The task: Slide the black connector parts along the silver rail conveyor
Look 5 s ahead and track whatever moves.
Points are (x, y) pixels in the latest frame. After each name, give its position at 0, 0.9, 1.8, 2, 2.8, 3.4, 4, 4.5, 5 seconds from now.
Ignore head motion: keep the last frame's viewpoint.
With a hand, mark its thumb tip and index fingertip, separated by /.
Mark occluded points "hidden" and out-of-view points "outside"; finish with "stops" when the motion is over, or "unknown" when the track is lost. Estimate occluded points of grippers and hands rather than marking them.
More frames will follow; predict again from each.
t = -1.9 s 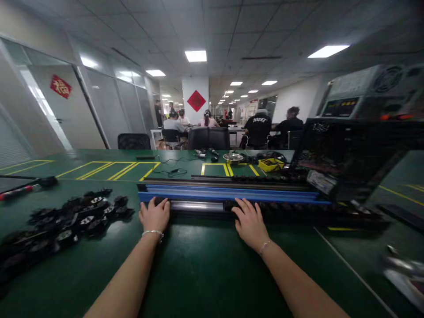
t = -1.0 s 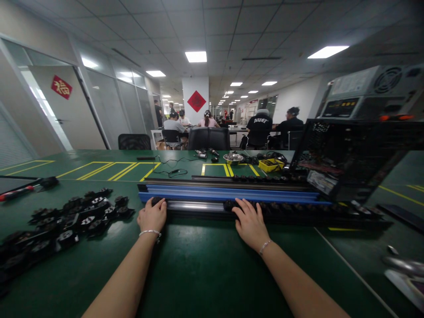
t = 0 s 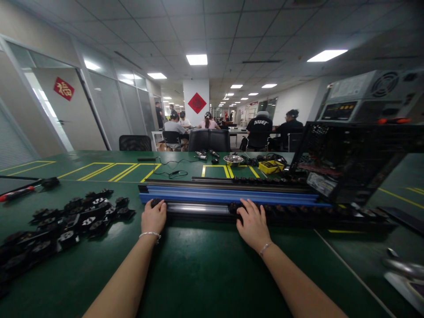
black connector part: (156, 204) (125, 211) (125, 201) stops
black connector part: (233, 208) (233, 209) (232, 208) (230, 208) (225, 208) (222, 208) (218, 208) (216, 208) (214, 208)
left hand: (163, 204)/(164, 201) (133, 205)/(131, 210) (193, 217)/(193, 204) (194, 218)/(194, 207) (191, 221)/(193, 208) (204, 230)/(211, 211) (212, 233)/(219, 212) (218, 230)/(223, 208) (213, 227)/(220, 210)
right hand: (241, 219)/(237, 216) (242, 219)/(237, 215) (240, 220)/(236, 212) (239, 221)/(234, 212) (233, 226)/(227, 212) (229, 230)/(225, 212) stops

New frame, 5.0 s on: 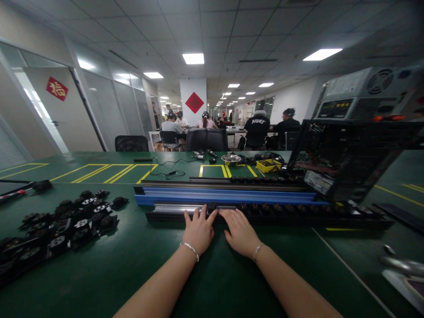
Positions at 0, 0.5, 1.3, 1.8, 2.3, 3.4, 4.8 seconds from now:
black connector part: (211, 208) (208, 209) (202, 207) (201, 206) (198, 207) (190, 205) (180, 206)
left hand: (211, 228)/(217, 210) (209, 227)/(215, 209) (205, 225)/(208, 208) (205, 225)/(208, 207) (203, 224)/(206, 207) (195, 220)/(196, 207) (186, 217)/(186, 207)

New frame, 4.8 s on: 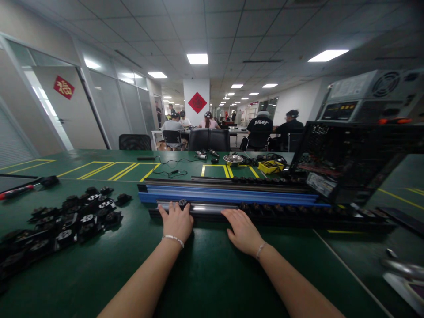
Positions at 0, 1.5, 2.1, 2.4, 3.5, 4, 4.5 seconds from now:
black connector part: (183, 204) (169, 204) (164, 203) (162, 203) (155, 202) (153, 202) (134, 210)
left hand: (189, 215)/(189, 205) (173, 211)/(175, 205) (169, 210)/(170, 204) (166, 210)/(168, 203) (162, 205)/(163, 203) (161, 204)/(160, 202) (148, 204)/(142, 209)

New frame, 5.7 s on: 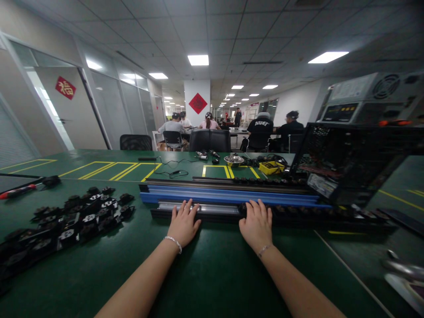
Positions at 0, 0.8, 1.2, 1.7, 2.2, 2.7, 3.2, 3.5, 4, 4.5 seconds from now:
black connector part: (242, 209) (241, 209) (237, 209) (233, 209) (231, 209) (229, 209) (227, 209) stops
right hand: (247, 218)/(247, 204) (245, 218)/(245, 203) (244, 219)/(241, 204) (240, 219)/(237, 205) (239, 220)/(235, 206) (237, 222)/(233, 207) (237, 224)/(232, 207) stops

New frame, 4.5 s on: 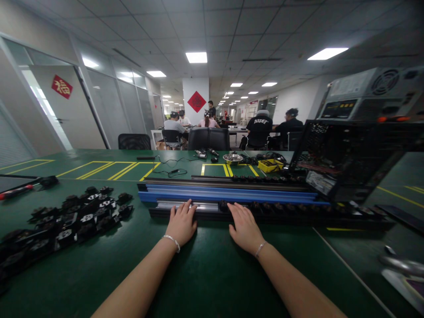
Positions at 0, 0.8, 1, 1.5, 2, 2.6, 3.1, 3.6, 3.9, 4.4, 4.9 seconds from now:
black connector part: (223, 207) (220, 207) (219, 207) (217, 206) (215, 206) (213, 206) (208, 206) (206, 205) (204, 204) (201, 204) (195, 203)
left hand: (194, 221)/(197, 207) (203, 226)/(213, 210) (205, 227)/(217, 208) (211, 223)/(220, 206) (212, 223)/(221, 207) (212, 221)/(219, 208) (208, 222)/(214, 207) (207, 222)/(214, 205) (206, 221)/(210, 205) (203, 219)/(207, 205) (197, 219)/(201, 204)

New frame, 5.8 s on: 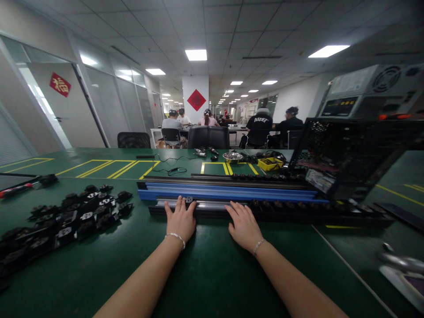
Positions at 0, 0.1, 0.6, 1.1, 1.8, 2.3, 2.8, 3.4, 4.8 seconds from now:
black connector part: (189, 201) (189, 201) (188, 201) (186, 201) (182, 201) (177, 201) (177, 201) (173, 201) (165, 201)
left hand: (192, 216)/(196, 202) (191, 216)/(195, 203) (191, 218)/(194, 201) (189, 216)/(193, 200) (185, 213)/(188, 200) (180, 213)/(184, 200) (181, 212)/(183, 199) (177, 211)/(179, 199) (169, 209)/(170, 198)

